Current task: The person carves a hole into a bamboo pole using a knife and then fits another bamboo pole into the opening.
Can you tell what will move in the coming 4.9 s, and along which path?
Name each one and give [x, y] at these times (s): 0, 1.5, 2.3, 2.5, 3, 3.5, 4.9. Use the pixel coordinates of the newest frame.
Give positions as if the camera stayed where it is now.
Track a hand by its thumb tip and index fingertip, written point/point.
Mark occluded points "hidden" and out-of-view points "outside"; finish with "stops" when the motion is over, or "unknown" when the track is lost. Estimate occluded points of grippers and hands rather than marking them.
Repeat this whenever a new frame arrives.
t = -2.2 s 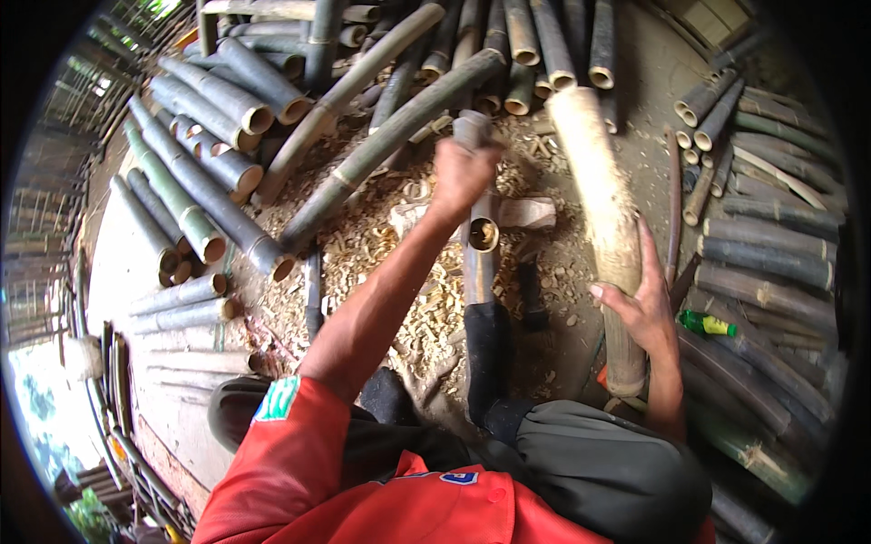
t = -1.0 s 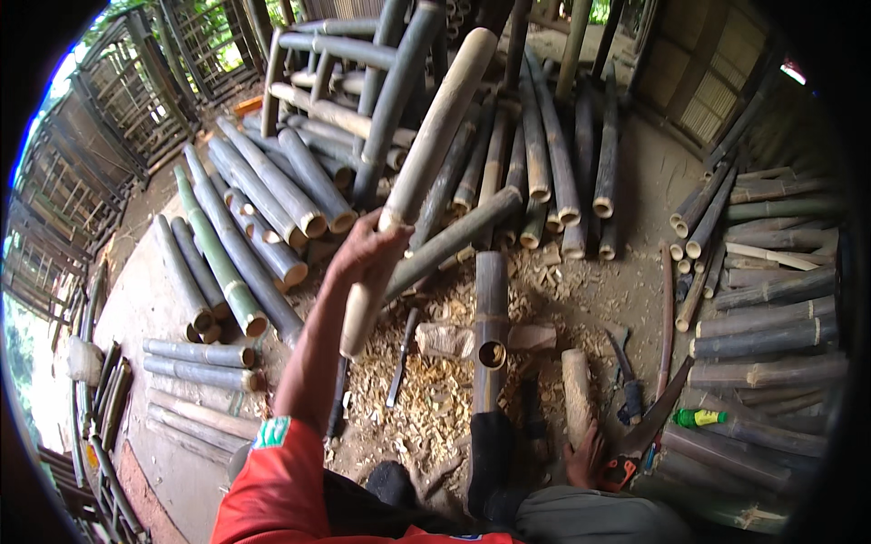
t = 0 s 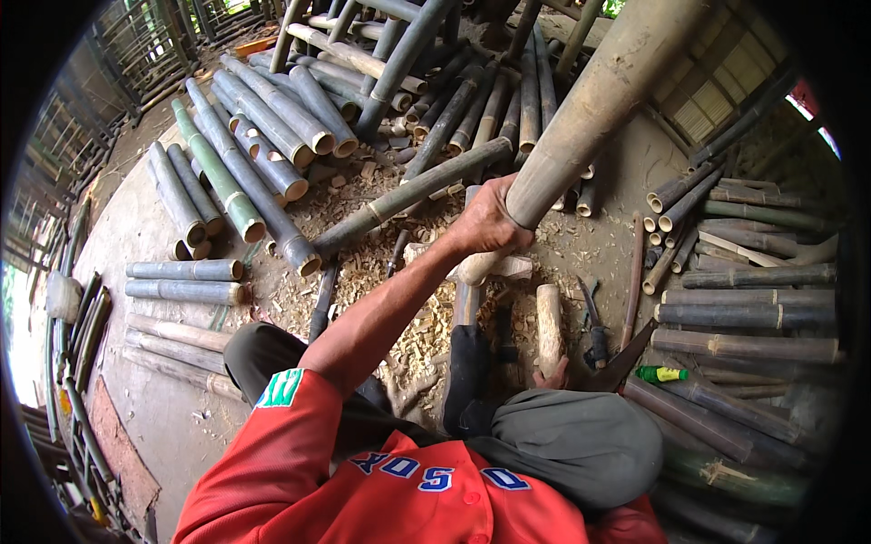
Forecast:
pale tan bamboo pole: [551, 170] [551, 166] [437, 175] [566, 202] [552, 166] [339, 198] [350, 204]
wooden club mallet: [550, 337] hidden [541, 332] [541, 326] [533, 324] [529, 301] [529, 301]
broad carving knife with black-wrapped handle: [505, 337] [505, 337] [505, 337] [506, 336] [508, 334] [511, 331] [496, 278]
left hand: [529, 237]/[539, 199] [522, 251]/[526, 217] [466, 252]/[477, 209] [557, 252]/[540, 205] [543, 203]/[525, 176] [382, 200]/[383, 164] [524, 282]/[513, 225]

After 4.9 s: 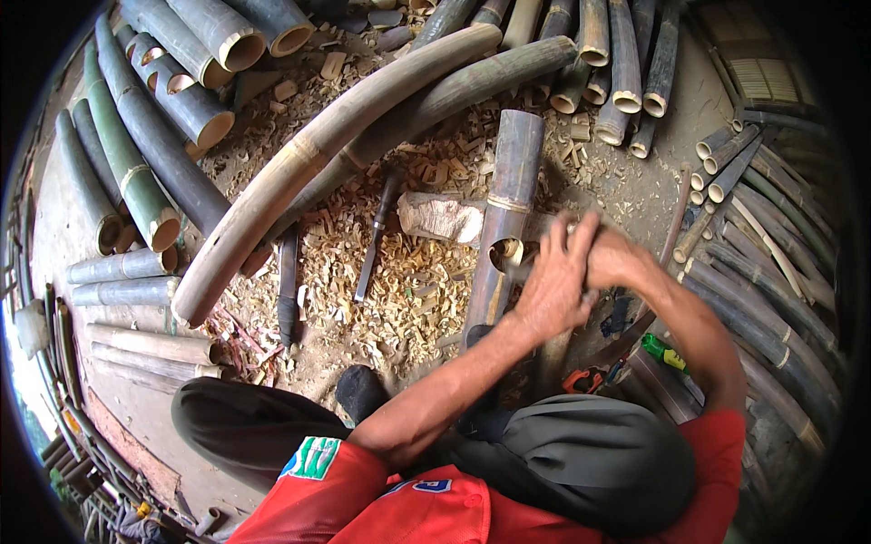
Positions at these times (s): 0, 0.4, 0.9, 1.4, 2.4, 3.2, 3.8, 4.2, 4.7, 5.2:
broad carving knife with black-wrapped handle: [544, 269] [551, 318] [492, 337] [499, 320] [534, 283] [561, 261] [566, 277] [537, 327] [489, 274] [508, 323]
left hand: [580, 286]/[589, 208] [549, 336]/[590, 269] [456, 396]/[447, 340] [457, 362]/[434, 342] [477, 301]/[463, 290] [557, 277]/[601, 225] [566, 304]/[579, 233] [528, 360]/[536, 274] [424, 277]/[423, 268] [490, 369]/[463, 349]
right hand: [565, 275]/[555, 255] [525, 316]/[523, 285] [522, 305]/[495, 310] [500, 288]/[480, 298] [511, 256]/[494, 261] [548, 263]/[551, 248] [543, 293]/[535, 272] [513, 307]/[495, 295] [496, 269]/[470, 275] [506, 292]/[493, 311]

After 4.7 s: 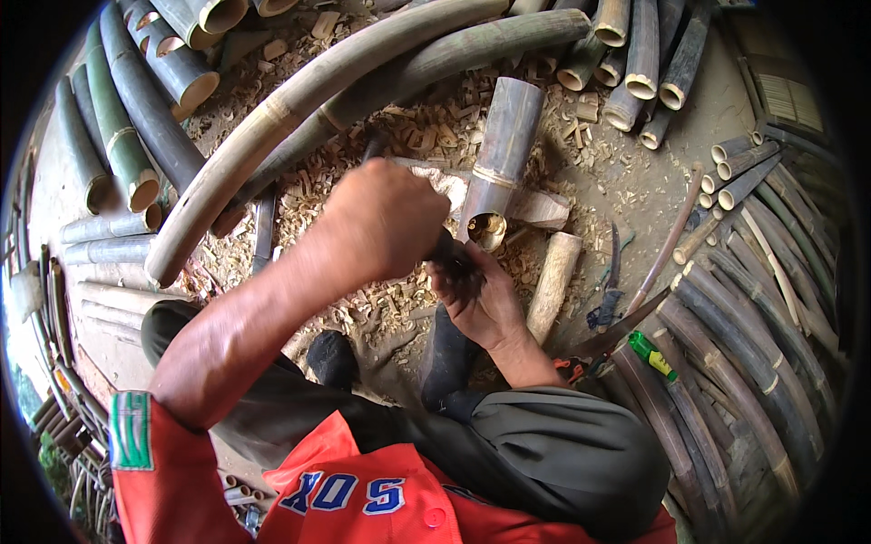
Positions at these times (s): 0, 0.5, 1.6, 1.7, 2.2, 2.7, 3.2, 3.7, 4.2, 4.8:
wooden club mallet: [550, 290] [550, 290] [550, 290] [550, 290] [550, 290] [546, 301] [609, 296] [508, 295] [512, 320] [619, 347]
metal chisel: [374, 147] [374, 147] [374, 147] [374, 147] [374, 147] [346, 198] [402, 227] [434, 234] [460, 239] [447, 282]
broad carving knife with black-wrapped handle: [446, 252] [473, 304] [490, 253] [540, 260] [606, 331] [584, 332] stops
left hand: [392, 247]/[392, 238] [460, 349]/[434, 325] [401, 245]/[394, 240] [430, 242]/[428, 236] [350, 174]/[339, 160] [355, 162]/[350, 141] [403, 151]/[408, 164] [456, 171]/[464, 161] [499, 190]/[488, 168] [497, 234]/[497, 244]
right hand: [474, 245]/[444, 248] [484, 270]/[469, 288] [478, 228]/[453, 228] [489, 228]/[467, 226] [566, 278]/[571, 262] [544, 303]/[569, 298] [581, 338]/[611, 285] [579, 298]/[526, 188] [578, 316]/[555, 178] [561, 338]/[644, 160]

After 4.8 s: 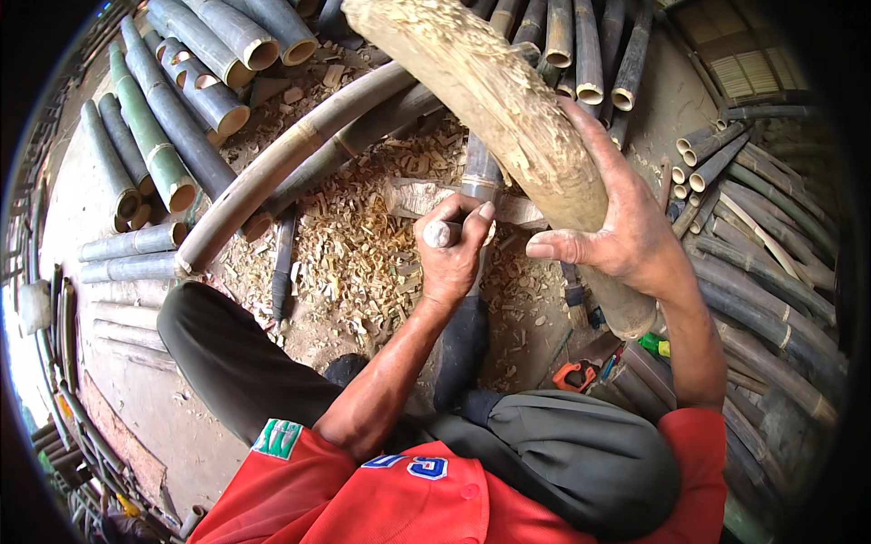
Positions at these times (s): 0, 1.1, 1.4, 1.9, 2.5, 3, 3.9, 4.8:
wooden club mallet: [544, 150] [504, 200] [502, 180] [625, 274] [671, 316] [627, 263] [613, 251] [533, 300]
metal chisel: [445, 233] hidden hidden [550, 273] [552, 268] [554, 253] [557, 222] [382, 274]
left hand: [483, 209]/[485, 222] [486, 199]/[475, 187] [496, 202]/[482, 190] [542, 296]/[544, 280] [541, 286]/[542, 271] [536, 271]/[546, 254] [545, 239]/[553, 233] [380, 197]/[357, 178]
right hand: [539, 238]/[559, 101] [561, 253]/[504, 157] [559, 256]/[524, 136] [609, 323]/[642, 270] [652, 341]/[670, 315] [605, 336]/[632, 281] [600, 283]/[644, 244] [507, 341]/[544, 314]

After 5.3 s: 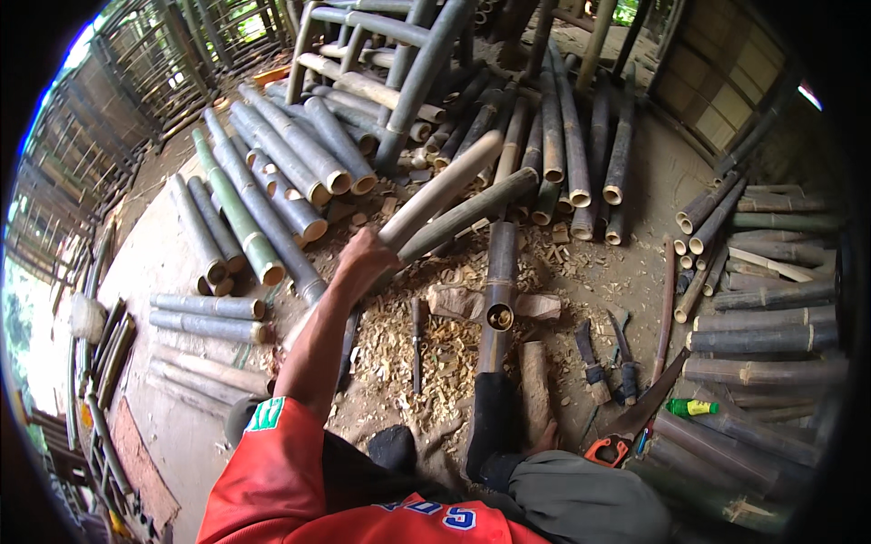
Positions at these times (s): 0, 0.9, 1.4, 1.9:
pale tan bamboo pole: [395, 234] [570, 230] [554, 209] [566, 222]
wooden club mallet: [536, 394] [711, 339] hidden hidden
left hand: [395, 261]/[381, 249] [538, 307]/[552, 275] [522, 297]/[536, 272] [532, 300]/[550, 267]
right hand: [529, 444]/[558, 416] [679, 421]/[729, 337] unknown

